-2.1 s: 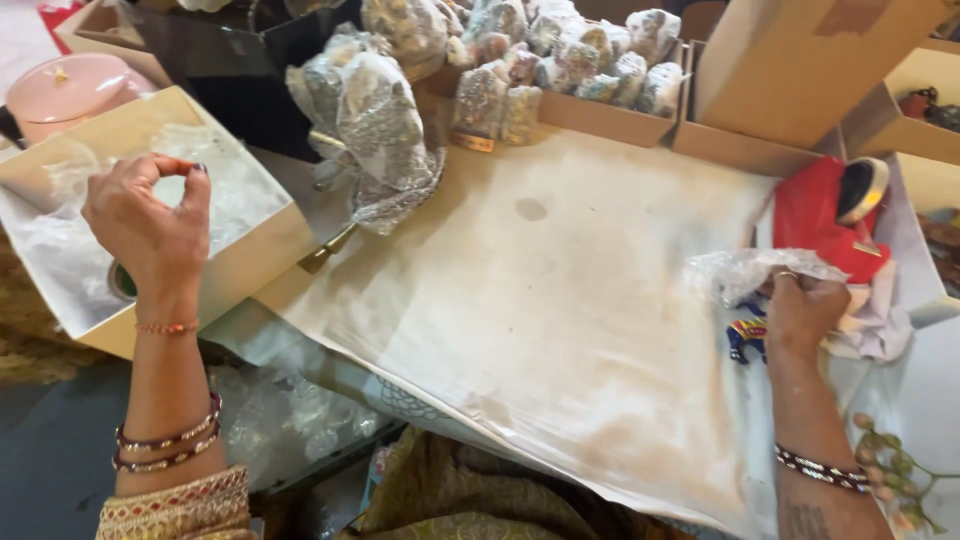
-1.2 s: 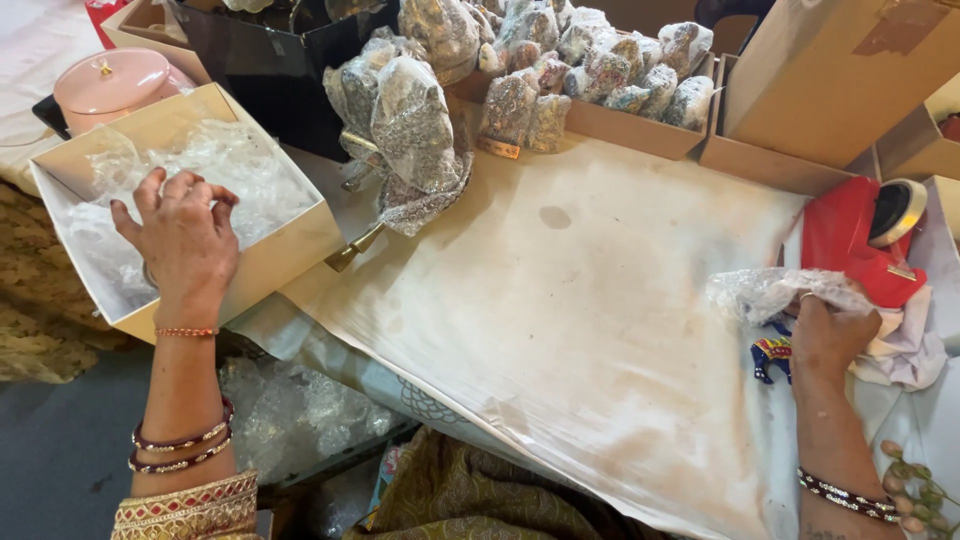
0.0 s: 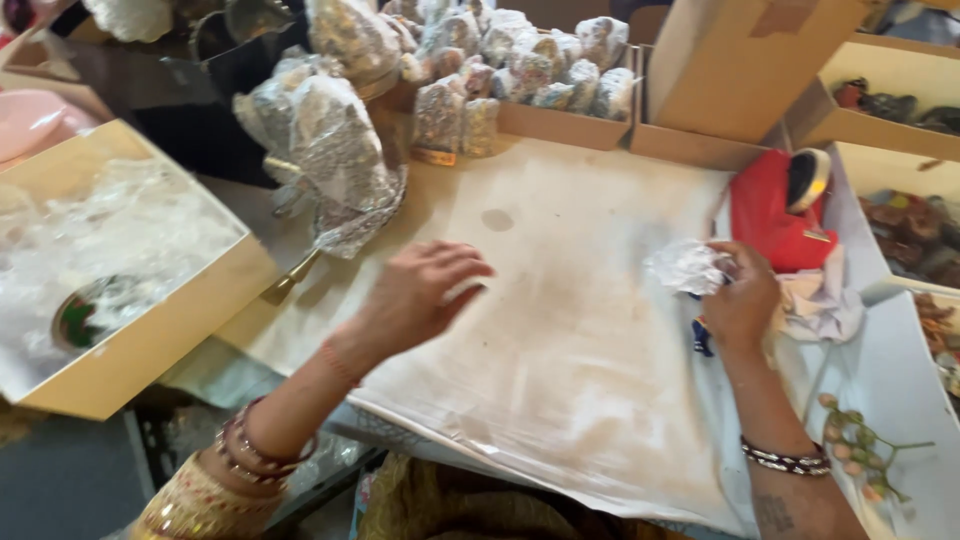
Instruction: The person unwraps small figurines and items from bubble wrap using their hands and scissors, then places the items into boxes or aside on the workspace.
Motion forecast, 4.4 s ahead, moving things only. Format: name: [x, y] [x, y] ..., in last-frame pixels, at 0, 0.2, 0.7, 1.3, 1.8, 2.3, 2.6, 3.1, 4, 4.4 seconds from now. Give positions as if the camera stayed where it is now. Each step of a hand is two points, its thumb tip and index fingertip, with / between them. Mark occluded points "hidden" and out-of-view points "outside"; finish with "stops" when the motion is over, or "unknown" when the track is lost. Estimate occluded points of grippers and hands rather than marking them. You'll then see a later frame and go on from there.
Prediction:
clear bubble wrap sheet: [689, 268] [669, 273] [613, 265] [609, 260] [583, 259] [591, 270] [602, 280] [600, 271] [607, 259] [590, 264]
blue painted camel figurine: [702, 336] [702, 336] [702, 336] [702, 336] [702, 336] [702, 336] [702, 336] [702, 336] [719, 315] [629, 290]
left hand: [483, 289]/[486, 275] [584, 318]/[590, 260] [582, 243]/[592, 251] [596, 270]/[594, 238] [564, 243]/[546, 200] [606, 299]/[617, 284] [605, 322]/[595, 249] [592, 270]/[588, 235] [607, 305]/[603, 288] [613, 345]/[618, 338]
right hand: [707, 265]/[712, 242] [692, 267]/[694, 254] [661, 264]/[658, 265] [673, 260]/[672, 260] [582, 334]/[593, 280] [639, 303]/[629, 269] [624, 311]/[639, 267] [644, 273]/[651, 258] [699, 314]/[722, 285] [626, 297]/[640, 280]

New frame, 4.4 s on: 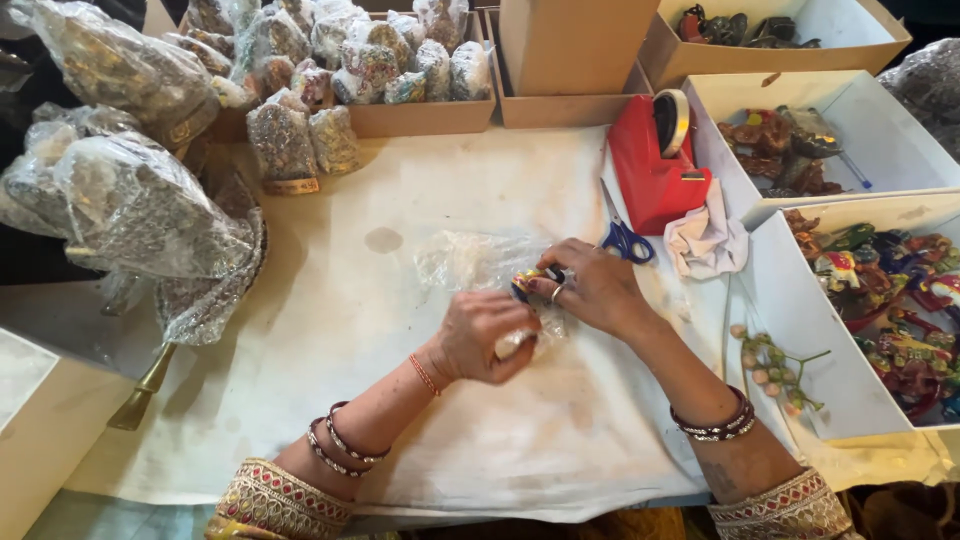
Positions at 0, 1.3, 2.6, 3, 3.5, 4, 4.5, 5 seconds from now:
clear bubble wrap sheet: [487, 270] [525, 278] [533, 294] [533, 298] [564, 301] [558, 305] [550, 312] [537, 315]
blue painted camel figurine: [537, 280] [536, 264] [536, 284] [537, 283] [557, 286] [560, 291] [556, 288] [540, 287]
left hand: [530, 348]/[533, 341] [515, 357]/[512, 352] [507, 251]/[472, 202] [511, 250]/[502, 222] [554, 317]/[558, 310] [537, 335]/[546, 322] [540, 319]/[553, 292] [517, 255]/[519, 256]
right hand: [535, 290]/[544, 269] [532, 283]/[546, 243] [552, 267]/[552, 219] [557, 258]/[566, 224] [598, 256]/[576, 239] [568, 260]/[564, 249] [567, 256]/[566, 240] [530, 301]/[529, 243]

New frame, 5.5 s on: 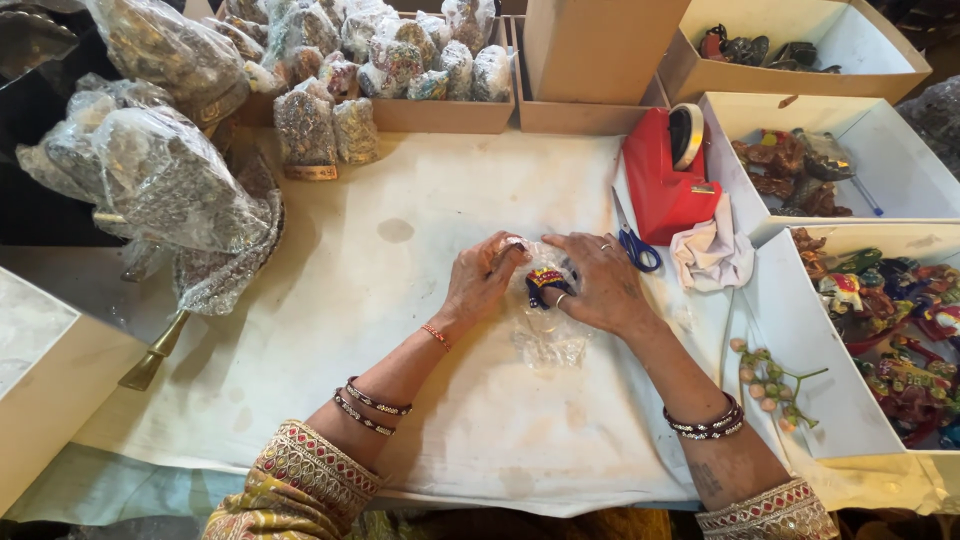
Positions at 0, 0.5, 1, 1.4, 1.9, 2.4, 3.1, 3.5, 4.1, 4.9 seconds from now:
clear bubble wrap sheet: [547, 312] [546, 304] [550, 300] [554, 297] [556, 298] [554, 305] [553, 311] [541, 287] [567, 305] [554, 302]
left hand: [521, 250]/[524, 252] [517, 249]/[507, 236] [511, 278]/[511, 228] [512, 277]/[511, 229] [536, 291]/[524, 238] [528, 296]/[538, 287] [543, 304]/[530, 298] [572, 398]/[558, 358] [545, 278]/[541, 275] [542, 314]/[546, 267]
right hand: [547, 296]/[548, 239] [559, 282]/[554, 272] [563, 273]/[567, 258] [573, 264]/[574, 250] [575, 254]/[592, 202] [584, 276]/[571, 256] [565, 280]/[566, 265] [567, 279]/[561, 271] [565, 272]/[562, 274] [559, 288]/[563, 275]

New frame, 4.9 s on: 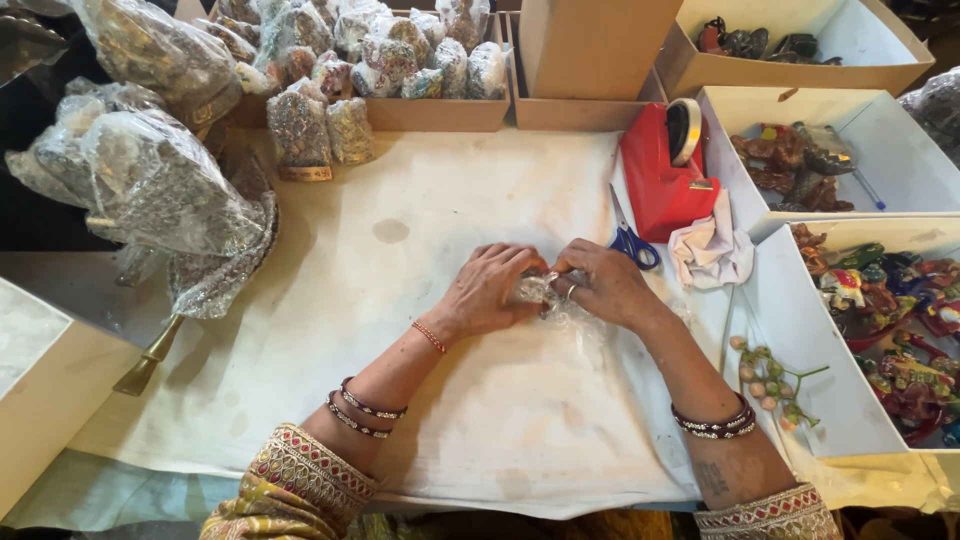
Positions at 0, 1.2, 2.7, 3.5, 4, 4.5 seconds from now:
clear bubble wrap sheet: [552, 300] [538, 291] [528, 267] stops
blue painted camel figurine: [543, 293] [536, 294] [528, 273] [524, 269] hidden hidden
left hand: [540, 313]/[543, 265] [500, 231]/[501, 221] [500, 229]/[479, 196] [504, 231]/[508, 232] [533, 259]/[532, 243] [531, 260]/[532, 247]
right hand: [557, 286]/[561, 273] [546, 283]/[551, 275] [543, 267]/[544, 249] [537, 271]/[542, 249] [544, 269]/[550, 247] [540, 273]/[540, 248]

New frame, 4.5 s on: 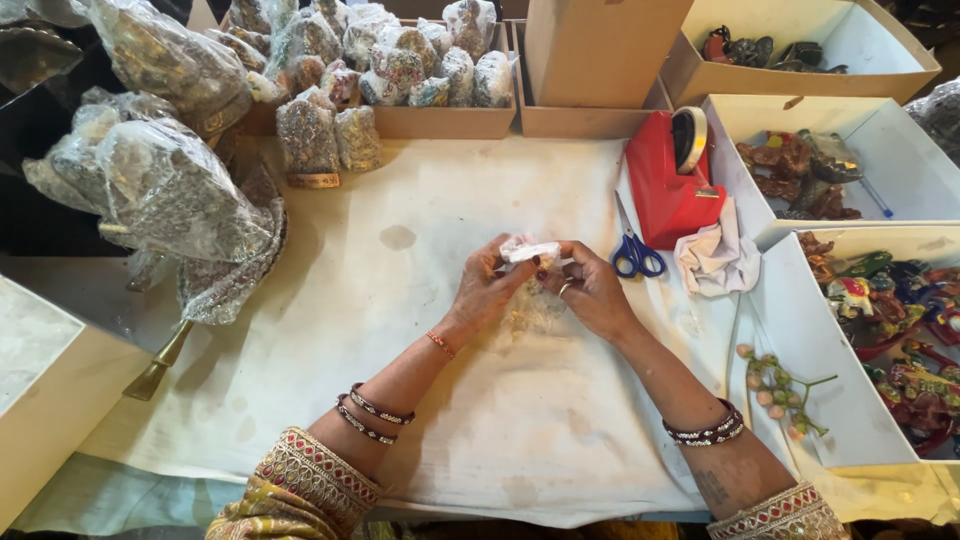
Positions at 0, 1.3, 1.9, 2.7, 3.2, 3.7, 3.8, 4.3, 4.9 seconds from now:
clear bubble wrap sheet: [530, 270] [493, 263] [517, 254] [526, 258] [529, 263] [501, 246] [505, 248] [519, 257] [514, 250]
blue painted camel figurine: hidden [494, 266] hidden hidden hidden [511, 261] stops
left hand: [534, 263]/[535, 250] [498, 227]/[505, 233] [530, 248]/[533, 249] [535, 255]/[539, 256] [544, 265]/[543, 253] [505, 234]/[512, 234] [512, 239]/[519, 239] [532, 259]/[538, 259] [522, 247]/[532, 253]
right hand: [543, 277]/[543, 252] [509, 321]/[509, 268] [541, 273]/[548, 270] [547, 267]/[562, 268] [558, 265]/[561, 261] [542, 287]/[543, 255] [539, 286]/[543, 268] [542, 273]/[555, 271] [569, 259]/[557, 257]

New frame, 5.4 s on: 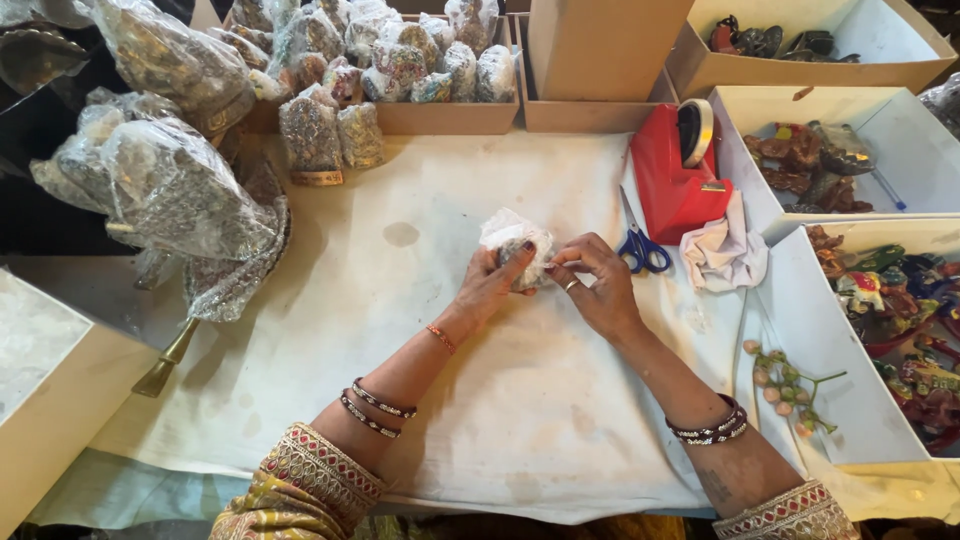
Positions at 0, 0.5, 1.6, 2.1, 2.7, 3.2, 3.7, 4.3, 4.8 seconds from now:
clear bubble wrap sheet: [518, 247] [530, 259] [555, 270] [561, 261] [568, 267] [556, 264] [501, 229] [506, 229] [511, 227]
blue painted camel figurine: [519, 256] hidden hidden [544, 267] [550, 271] [543, 270] [502, 242] stops
blue-handled scissors: [639, 245] [639, 245] [639, 245] [639, 245] [639, 245] [639, 245] [631, 243] [588, 254] [589, 262]
left hand: [530, 245]/[539, 254] [540, 260]/[551, 255] [564, 298]/[557, 263] [557, 282]/[542, 252] [559, 286]/[557, 251] [553, 284]/[553, 247] [517, 242]/[506, 226] [516, 246]/[496, 219] [512, 248]/[494, 222]
right hand: [550, 269]/[555, 261] [552, 270]/[562, 271] [561, 261]/[558, 255] [583, 259]/[585, 221] [596, 242]/[593, 242] [574, 251]/[576, 245] [631, 253]/[653, 251] [608, 276]/[613, 244] [601, 287]/[611, 265]

